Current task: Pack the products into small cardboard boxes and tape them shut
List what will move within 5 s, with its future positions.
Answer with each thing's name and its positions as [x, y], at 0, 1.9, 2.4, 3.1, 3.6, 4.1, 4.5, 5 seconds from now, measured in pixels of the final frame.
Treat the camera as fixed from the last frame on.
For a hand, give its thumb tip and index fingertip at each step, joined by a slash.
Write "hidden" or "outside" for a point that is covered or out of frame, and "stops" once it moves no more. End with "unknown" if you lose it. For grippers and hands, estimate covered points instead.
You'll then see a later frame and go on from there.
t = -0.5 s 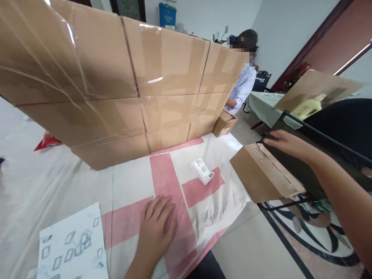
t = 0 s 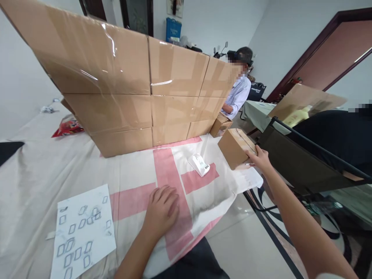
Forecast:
large taped cardboard box: [236, 148] hidden hidden [232, 139] stops
narrow cardboard box with torn flaps: hidden [77, 102] [55, 90] [138, 154] [164, 168] [159, 170] [157, 178] [156, 176]
red snack packet: [69, 126] hidden hidden [123, 204] [178, 216] [139, 128] [180, 144] [180, 146]
right hand: [244, 151]/[255, 146] [54, 123]/[55, 127] [37, 112]/[32, 114] [157, 183]/[156, 192] [190, 178]/[182, 170] [182, 178]/[171, 165] [191, 180]/[193, 159] [197, 167]/[198, 159]

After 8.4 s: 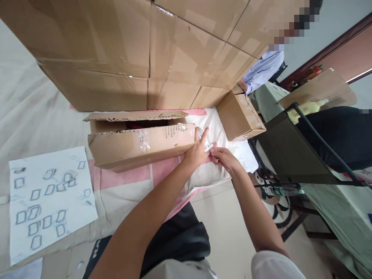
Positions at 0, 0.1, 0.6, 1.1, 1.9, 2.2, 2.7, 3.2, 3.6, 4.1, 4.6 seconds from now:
left hand: [214, 145]/[207, 128] [214, 145]/[207, 128] [215, 145]/[206, 128] [214, 145]/[206, 128] [213, 144]/[207, 129] [212, 144]/[206, 129] [213, 144]/[206, 129] [214, 145]/[207, 130] [213, 145]/[207, 130] [210, 148]/[207, 131] [207, 148]/[205, 129]

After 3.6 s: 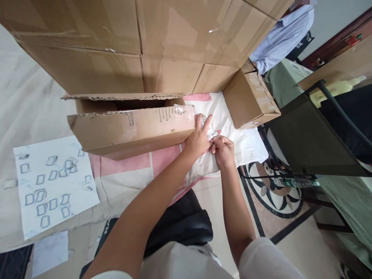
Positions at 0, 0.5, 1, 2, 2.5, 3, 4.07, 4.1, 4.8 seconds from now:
narrow cardboard box with torn flaps: [130, 126] [130, 126] [130, 126] [130, 126] [130, 126] [141, 128] [142, 127] [141, 127] [142, 123]
strip of clear tape: hidden hidden hidden [217, 140] [207, 166] [92, 123] [103, 111] [103, 111] [101, 105]
left hand: [217, 131]/[211, 115] [214, 135]/[211, 116] [210, 136]/[209, 114] [215, 137]/[212, 138] [200, 185]/[198, 186] [91, 138]/[80, 127] [102, 119]/[92, 105] [101, 120]/[93, 106] [105, 110]/[100, 90]
right hand: [213, 138]/[221, 149] [215, 140]/[221, 149] [217, 140]/[222, 148] [219, 144]/[221, 155] [217, 139]/[218, 150] [134, 121]/[139, 97] [136, 121]/[139, 99] stops

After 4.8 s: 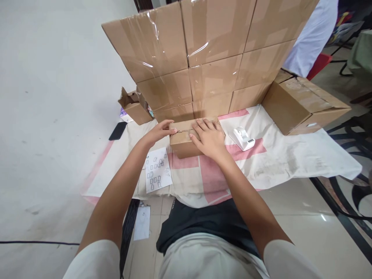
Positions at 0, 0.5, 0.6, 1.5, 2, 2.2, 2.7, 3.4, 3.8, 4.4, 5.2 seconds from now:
left hand: [179, 132]/[176, 124] [175, 124]/[172, 125] [173, 123]/[171, 124] [178, 129]/[174, 129] [177, 128]/[170, 122] [180, 133]/[174, 125] [181, 136]/[176, 127] [180, 136]/[177, 125] [181, 134]/[178, 120] [171, 121]/[171, 127] [164, 160]/[164, 154]
right hand: [191, 134]/[193, 125] [191, 134]/[193, 125] [191, 134]/[193, 125] [192, 134]/[193, 124] [192, 134]/[193, 125] [192, 134]/[193, 125] [192, 134]/[193, 125] [192, 134]/[193, 125] [192, 134]/[193, 125] [192, 134]/[193, 126] [171, 163]/[167, 159]

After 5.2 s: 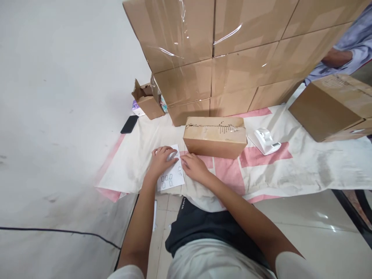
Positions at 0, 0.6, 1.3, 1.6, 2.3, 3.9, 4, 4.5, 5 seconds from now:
narrow cardboard box with torn flaps: [215, 137] [215, 137] [215, 137] [215, 137] [205, 134] [203, 135] [204, 134] [205, 135] [212, 134]
small white label sticker: hidden [175, 154] [176, 151] [196, 165] [242, 146] [239, 147] [240, 146] [240, 146] hidden
left hand: [176, 159]/[175, 153] [170, 157]/[170, 150] [171, 157]/[171, 151] [166, 153]/[162, 146] [175, 132]/[174, 134] [178, 130]/[183, 127] [179, 130]/[184, 128] [181, 130]/[182, 132] [180, 131]/[178, 133]
right hand: [183, 163]/[179, 159] [175, 157]/[176, 155] [179, 151]/[176, 152] [200, 159]/[199, 162] [243, 146]/[243, 146] [240, 148]/[238, 146] [241, 147]/[239, 143] [241, 143]/[241, 144] [241, 146]/[241, 144]

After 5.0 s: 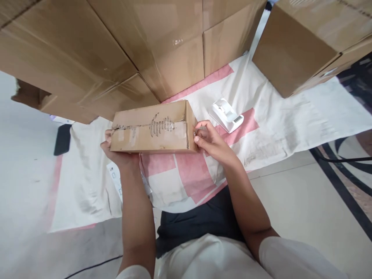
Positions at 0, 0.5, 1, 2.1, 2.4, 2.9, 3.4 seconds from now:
narrow cardboard box with torn flaps: [153, 129] [153, 134] [138, 140] [138, 140] [138, 140] [138, 140] [140, 163]
left hand: [109, 139]/[112, 140] [109, 139]/[115, 140] [51, 174]/[70, 166] [117, 194]/[116, 183] [118, 183]/[115, 172] stops
right hand: [193, 137]/[197, 131] [199, 147]/[198, 133] [126, 178]/[132, 170] [128, 177]/[131, 172] [140, 176]/[148, 182] [176, 116]/[169, 99] [180, 188]/[184, 121]

